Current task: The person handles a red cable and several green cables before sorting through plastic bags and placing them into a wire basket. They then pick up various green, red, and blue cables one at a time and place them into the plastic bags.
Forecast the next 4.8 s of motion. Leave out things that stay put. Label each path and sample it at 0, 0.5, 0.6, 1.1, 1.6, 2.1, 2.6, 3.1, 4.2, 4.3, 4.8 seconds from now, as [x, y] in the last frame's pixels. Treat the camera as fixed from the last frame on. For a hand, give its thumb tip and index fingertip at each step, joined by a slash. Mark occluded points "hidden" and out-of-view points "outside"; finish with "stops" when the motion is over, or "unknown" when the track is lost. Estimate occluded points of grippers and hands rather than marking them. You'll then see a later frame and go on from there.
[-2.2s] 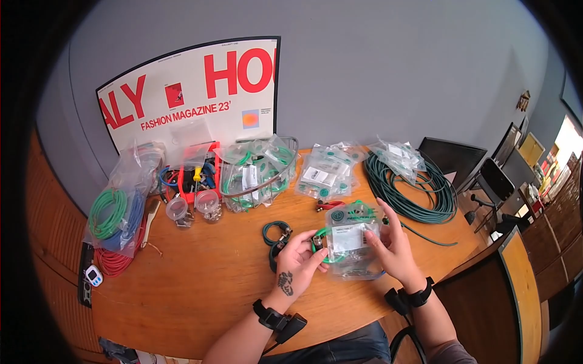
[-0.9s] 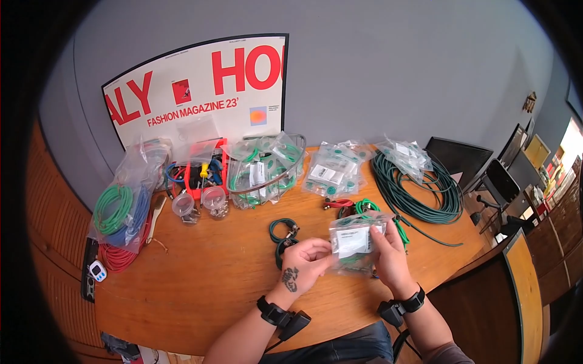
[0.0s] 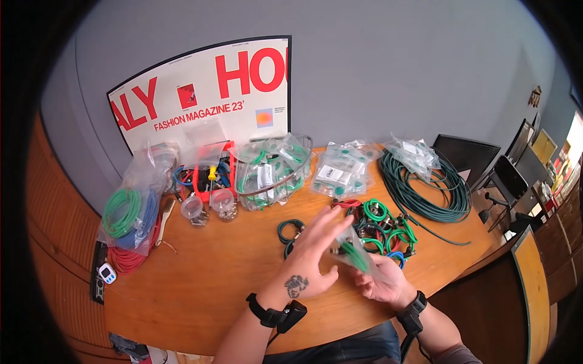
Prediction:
clear plastic bag with white label: [351, 250] [333, 248] [320, 249] [291, 154] [275, 143] [268, 175] stops
coiled green cable: [353, 256] [324, 261] [316, 260] [296, 159] [282, 144] [270, 177] stops
clear plastic bag with white label: [336, 176] [336, 176] [336, 176] [336, 176] [336, 176] [336, 176] [336, 176] [341, 169] [291, 232] [292, 233] [295, 239]
left hand: [333, 261]/[347, 220] [311, 263]/[310, 245] [305, 263]/[305, 245] [244, 223]/[255, 211] [253, 223]/[259, 213] [259, 228]/[265, 217] [262, 230]/[268, 220] [263, 233]/[268, 223] [280, 240]/[281, 239] stops
right hand: [365, 253]/[347, 258] [380, 227]/[359, 219] [344, 244]/[335, 206] [308, 160]/[286, 132] [285, 138]/[269, 128] [276, 171]/[259, 164] [343, 162]/[353, 154] [357, 173]/[360, 147] [314, 230]/[306, 198] [315, 232]/[307, 199] [355, 205]/[347, 188]

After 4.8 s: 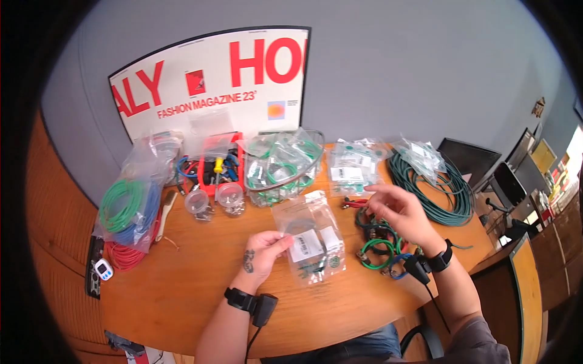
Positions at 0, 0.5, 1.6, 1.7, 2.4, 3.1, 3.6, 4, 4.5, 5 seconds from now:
clear plastic bag with white label: [309, 238] [319, 251] [320, 255] [322, 254] [320, 241] [309, 228] [299, 234] [301, 235] [293, 238] [279, 232]
coiled green cable: hidden hidden [414, 227] [414, 226] [369, 224] [326, 223] [311, 226] [310, 224] [291, 236] [281, 230]
left hand: [289, 239]/[293, 238] [292, 243]/[300, 246] [296, 245]/[305, 246] [296, 245]/[305, 247] [296, 243]/[307, 239] [292, 234]/[300, 228] [285, 230]/[297, 222] [289, 231]/[301, 223] [281, 225]/[295, 222] [268, 219]/[285, 215]
right hand: [375, 207]/[367, 190] [386, 223]/[385, 205] [418, 229]/[416, 217] [426, 227]/[422, 215] [387, 219]/[378, 203] [345, 230]/[347, 206] [333, 232]/[332, 211] [332, 229]/[333, 210] [320, 229]/[314, 220] [310, 244]/[309, 234]

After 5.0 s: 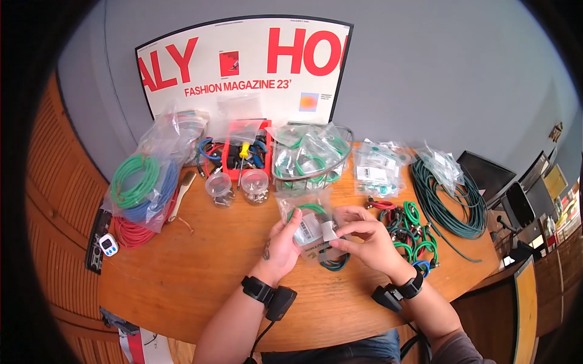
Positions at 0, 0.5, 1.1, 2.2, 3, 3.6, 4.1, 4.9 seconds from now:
clear plastic bag with white label: [310, 225] [321, 217] [327, 209] [318, 218] [353, 121] [321, 134] [334, 137] [334, 137]
coiled green cable: [308, 223] [319, 225] [322, 219] [309, 227] [350, 125] [342, 134] [336, 140] [336, 140]
clear plastic bag with white label: [376, 174] [376, 174] [376, 174] [376, 174] [376, 174] [376, 174] [376, 174] [397, 171]
left hand: [295, 210]/[312, 208] [297, 215]/[313, 200] [288, 204]/[308, 200] [275, 199]/[298, 192] [271, 204]/[292, 196] [276, 208]/[294, 200] [279, 208]/[298, 202] [284, 211]/[301, 206]
right hand: [337, 240]/[337, 230] [344, 214]/[342, 205] [360, 194]/[357, 185] [322, 222]/[314, 202] [354, 123]/[358, 103] [324, 128]/[325, 121] [383, 169]/[393, 150] [422, 167]/[419, 148]

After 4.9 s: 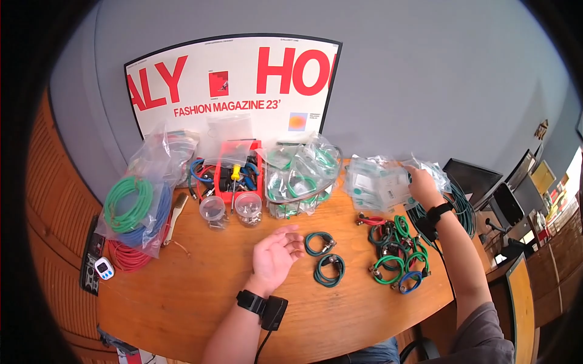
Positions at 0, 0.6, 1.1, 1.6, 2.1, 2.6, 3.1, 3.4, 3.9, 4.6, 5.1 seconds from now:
clear plastic bag with white label: [386, 187] [328, 225] [329, 248] [330, 257] [335, 260] [330, 261] [328, 248] [325, 240] [318, 249] [309, 244] [299, 244]
coiled green cable: [417, 264] [417, 264] [417, 264] [417, 264] [418, 263] [422, 242] [369, 235] [355, 235] [342, 235] [317, 228] [309, 236]
left hand: [279, 234]/[295, 227] [297, 237]/[317, 232] [305, 246]/[305, 244] [304, 246]/[309, 245] [308, 251]/[309, 246] [303, 246]/[306, 244] [299, 246]/[303, 240] [301, 246]/[306, 237] [306, 242]/[314, 230] [291, 230]/[308, 225] [280, 225]/[307, 224]
right hand: [410, 180]/[407, 162] [364, 218]/[357, 214] [400, 237]/[397, 230] [411, 231]/[413, 215] [426, 258]/[426, 249] [434, 246]/[436, 239] [383, 251]/[383, 243] [369, 254]/[368, 246] [359, 248]/[357, 240] [335, 244]/[335, 232] [321, 255]/[320, 241]

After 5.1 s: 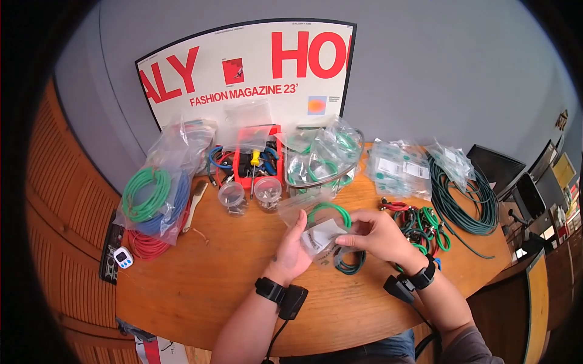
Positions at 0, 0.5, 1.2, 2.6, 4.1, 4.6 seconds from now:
clear plastic bag with white label: [316, 228] [340, 223] [313, 251] [328, 225] [329, 230] [335, 231]
coiled green cable: [329, 221] [332, 210] [312, 246] [337, 221] [340, 227] [341, 234]
left hand: [299, 210]/[327, 209] [311, 215]/[329, 206] [307, 221]/[321, 244] [302, 210]/[334, 209] [318, 236]/[319, 213] [299, 216]/[312, 210]
right hand: [340, 241]/[340, 226] [350, 211]/[347, 190] [343, 243]/[332, 238] [352, 245]/[356, 237] [344, 244]/[349, 237] [359, 218]/[357, 206]

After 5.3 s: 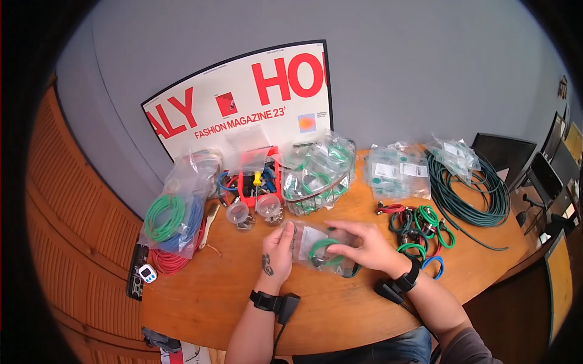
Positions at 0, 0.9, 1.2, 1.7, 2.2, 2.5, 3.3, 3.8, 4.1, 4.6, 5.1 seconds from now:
clear plastic bag with white label: [322, 248] [288, 114] [297, 153] stops
coiled green cable: [327, 253] [301, 119] [305, 157] stops
clear plastic bag with white label: [410, 172] [410, 172] [410, 172] [410, 172] [400, 171] [396, 172] [313, 247] [324, 244] [332, 235] stops
coiled red cable: [393, 209] [393, 209] [393, 209] [393, 209] [393, 209] [393, 209] [393, 209] [393, 209] [390, 207] [392, 224] [368, 228]
left hand: [287, 223]/[301, 226] [287, 224]/[304, 229] [296, 229]/[307, 231] [303, 232]/[311, 233] [306, 233]/[311, 233] [306, 234]/[312, 234] [316, 241]/[328, 226] [317, 236]/[317, 231] [314, 238]/[316, 238] [311, 233]/[320, 233] [317, 235]/[322, 233]
right hand: [334, 246]/[330, 222] [316, 127]/[312, 122] [310, 161]/[309, 161] [380, 149]/[377, 142] [412, 186]/[415, 161] [412, 185]/[412, 161] [328, 242]/[325, 228] [417, 212]/[417, 202] [393, 209]/[391, 202] [399, 212]/[398, 211] [371, 218]/[371, 217]

